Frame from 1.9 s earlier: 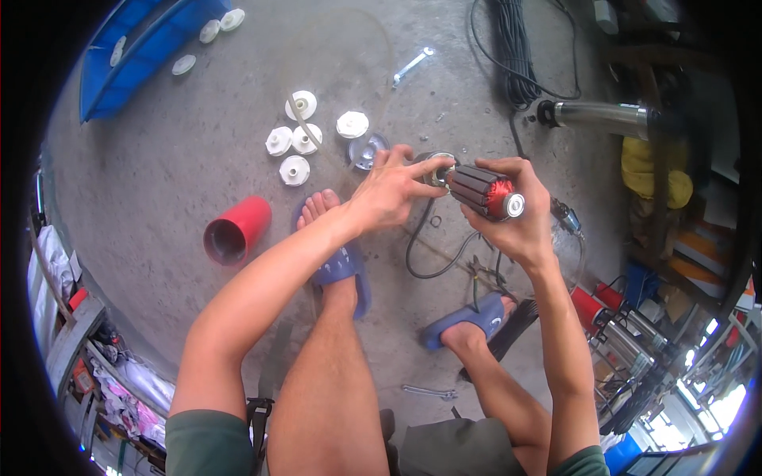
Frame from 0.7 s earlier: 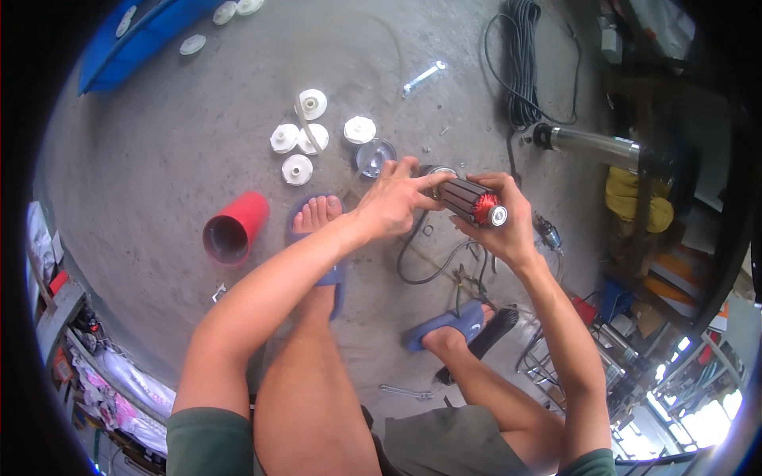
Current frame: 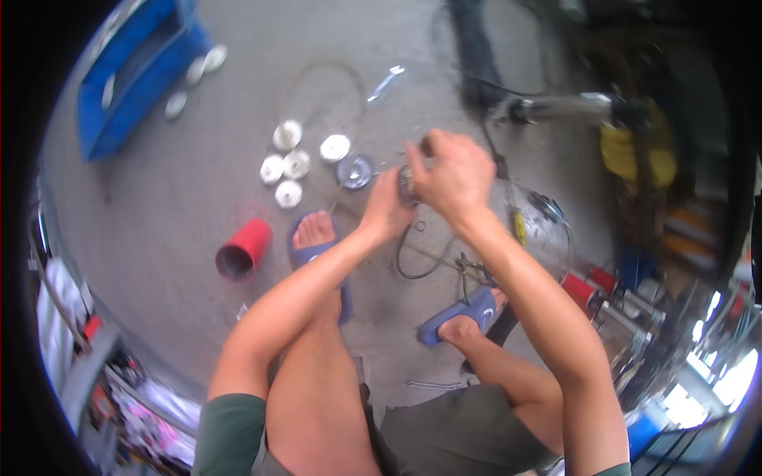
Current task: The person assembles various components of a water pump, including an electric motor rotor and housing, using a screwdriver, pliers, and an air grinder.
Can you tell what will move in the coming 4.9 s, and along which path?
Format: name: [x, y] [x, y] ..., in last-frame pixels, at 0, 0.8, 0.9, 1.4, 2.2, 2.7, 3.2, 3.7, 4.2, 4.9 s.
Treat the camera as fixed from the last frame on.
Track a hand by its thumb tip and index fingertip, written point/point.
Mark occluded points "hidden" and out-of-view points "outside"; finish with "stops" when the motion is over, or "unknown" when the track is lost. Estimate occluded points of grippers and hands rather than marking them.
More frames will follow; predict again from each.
motor core with red windings: [412, 183] [452, 194] stops
long thin metal bolt: hidden hidden [473, 204] [478, 188] [475, 187] [469, 188] [462, 190] [464, 192] hidden hidden
long thin metal bolt: hidden hidden hidden [381, 216] [406, 174] [411, 179] [429, 183] [429, 184] [429, 185] hidden
left hand: [414, 203]/[404, 174] [458, 190]/[449, 185] [459, 191]/[451, 186] [378, 218]/[383, 179] [388, 157]/[381, 157] [397, 161]/[389, 161] [421, 182]/[421, 173] [431, 199]/[443, 180] [423, 185]/[417, 181] [424, 190]/[420, 192]
right hand: [409, 146]/[430, 152] [479, 169]/[484, 173] [489, 168]/[494, 172] [499, 172]/[505, 164] [492, 174]/[495, 169] [481, 192]/[488, 195] [471, 185]/[488, 193] [480, 197]/[475, 188] [466, 189]/[471, 182] [466, 207]/[470, 201]

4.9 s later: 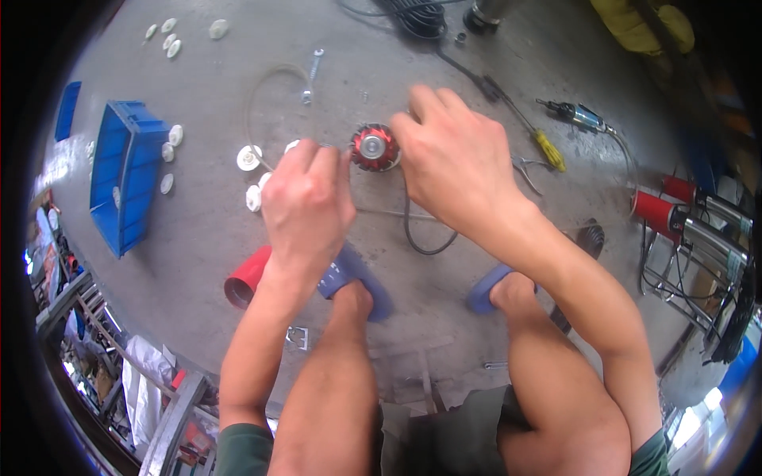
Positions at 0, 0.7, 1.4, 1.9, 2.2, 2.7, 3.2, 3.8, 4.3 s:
left hand: [344, 159]/[338, 163] [342, 173]/[348, 160] [341, 156]/[338, 144] [343, 153]/[349, 140] [357, 139]/[336, 152] [340, 142]/[328, 153] [338, 142]/[323, 160] [348, 159]/[344, 158] [352, 143]/[335, 170]
right hand: [417, 152]/[417, 144] [414, 148]/[418, 144] [400, 153]/[407, 155] [405, 142]/[426, 144] [400, 146]/[418, 157] [399, 154]/[411, 148] [401, 155]/[384, 130] [403, 137]/[403, 129] [398, 145]/[406, 127]

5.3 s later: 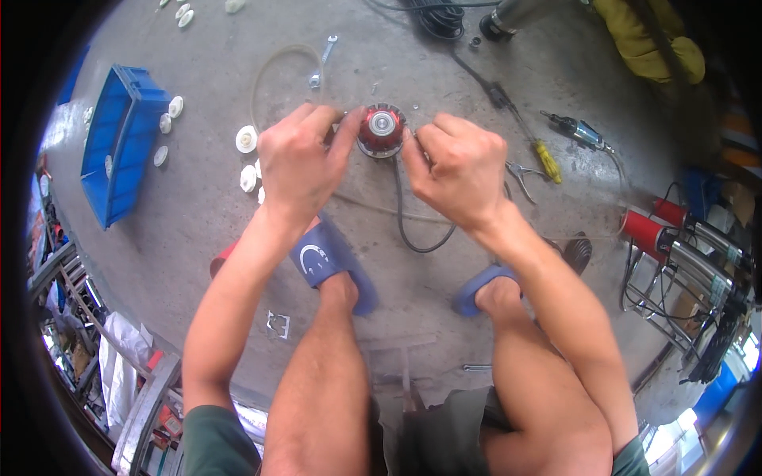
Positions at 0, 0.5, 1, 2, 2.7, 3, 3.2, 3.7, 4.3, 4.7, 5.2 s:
red cylindrical housing: [223, 261] [223, 261] [223, 261] [230, 235] [275, 260] [361, 269] [471, 293] [449, 127] [385, 133] [393, 124] [392, 136]
yellow-handled screwdriver: [539, 149] [539, 149] [532, 152] [506, 163] [602, 165] [685, 286] [679, 308] [548, 91] outside hidden outside
left hand: [358, 113]/[339, 125] [358, 137]/[345, 140] [341, 144]/[326, 123] [221, 225]/[216, 218] [362, 257]/[278, 178] [437, 294]/[369, 179] [520, 337]/[532, 234] [523, 194]/[406, 19] [460, 167]/[366, 69] [445, 147]/[384, 77] [423, 158]/[390, 105]
right hand: [406, 141]/[431, 158] [417, 131]/[442, 122] [513, 104]/[520, 84] [592, 105]/[547, 115] unknown

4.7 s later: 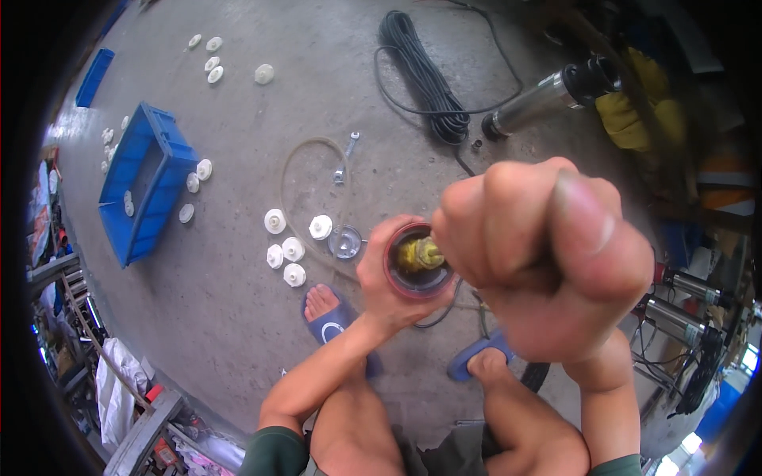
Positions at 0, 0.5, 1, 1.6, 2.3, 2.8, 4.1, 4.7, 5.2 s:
round metal end cap: [344, 243] [344, 243] [344, 243] [344, 243] [346, 242] [355, 303] [315, 262] [323, 271] [326, 270]
yellow-handled screwdriver: [424, 253] [426, 266] [431, 275] [531, 239] [516, 233] stops
small dark ring washer: hidden hidden hidden hidden hidden hidden hidden [472, 242] [410, 258]
left hand: [452, 271]/[414, 222] [432, 265]/[410, 224] [429, 263]/[407, 221] [432, 263]/[399, 224] [348, 256]/[356, 220] [304, 322]/[363, 235] [310, 290]/[311, 218] [279, 254]/[322, 228] [291, 256]/[327, 231]
right hand: [566, 165]/[521, 282] [612, 157]/[556, 274] [619, 148]/[564, 266] [476, 205]/[491, 215] [459, 222]/[465, 214] [399, 289]/[387, 266] [431, 283]/[431, 274] [479, 248]/[485, 247] [419, 271]/[415, 244]

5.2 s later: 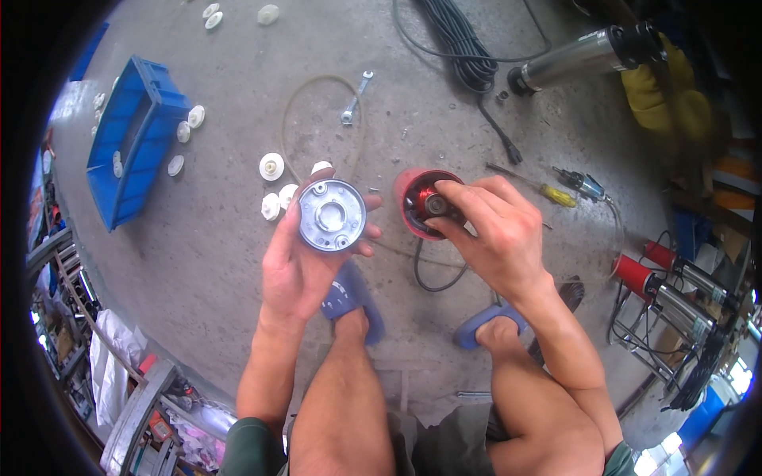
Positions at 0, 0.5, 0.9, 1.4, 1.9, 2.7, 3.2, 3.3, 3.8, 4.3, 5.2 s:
round metal end cap: [331, 215] [340, 228] [338, 229] [341, 229] [341, 229] [339, 230] [338, 230] [338, 230] [333, 230] stops
left hand: [288, 199]/[334, 170] [285, 214]/[339, 176] [293, 226]/[336, 179] [302, 219]/[340, 181] [306, 221]/[341, 182] [307, 223]/[338, 182] [311, 223]/[337, 184] stops
right hand: [443, 222]/[444, 188] [449, 232]/[462, 187] [449, 230]/[457, 189] [438, 221]/[447, 194] [436, 221]/[447, 194] [441, 222]/[449, 194] [438, 219]/[449, 193] [438, 221]/[450, 193] [435, 220]/[445, 189] [453, 224]/[446, 210] [442, 223]/[446, 191]

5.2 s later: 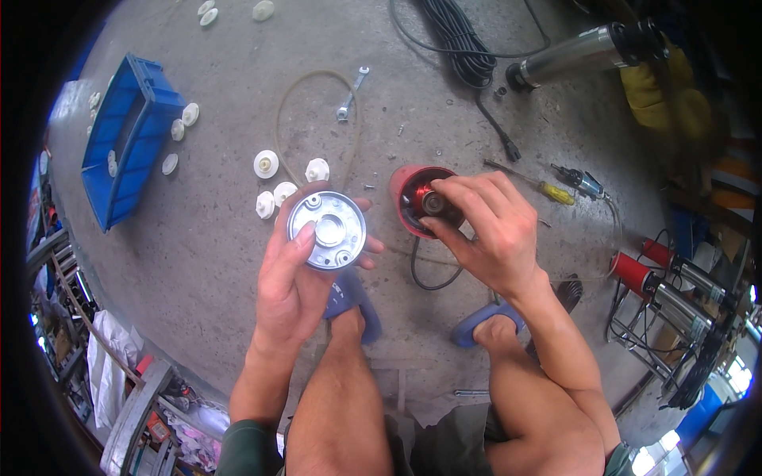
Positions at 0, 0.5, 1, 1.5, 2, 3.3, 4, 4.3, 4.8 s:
round metal end cap: [322, 230] [318, 230] [324, 230] hidden hidden hidden [342, 241] [373, 272] [446, 207]
right hand: [438, 221]/[443, 189] [471, 234]/[476, 213] [444, 246]/[446, 225] [463, 251]/[455, 239] [454, 241]/[457, 230] [470, 244]/[461, 232] [456, 262]/[472, 248] [416, 304]/[409, 289] [476, 213]/[478, 196]

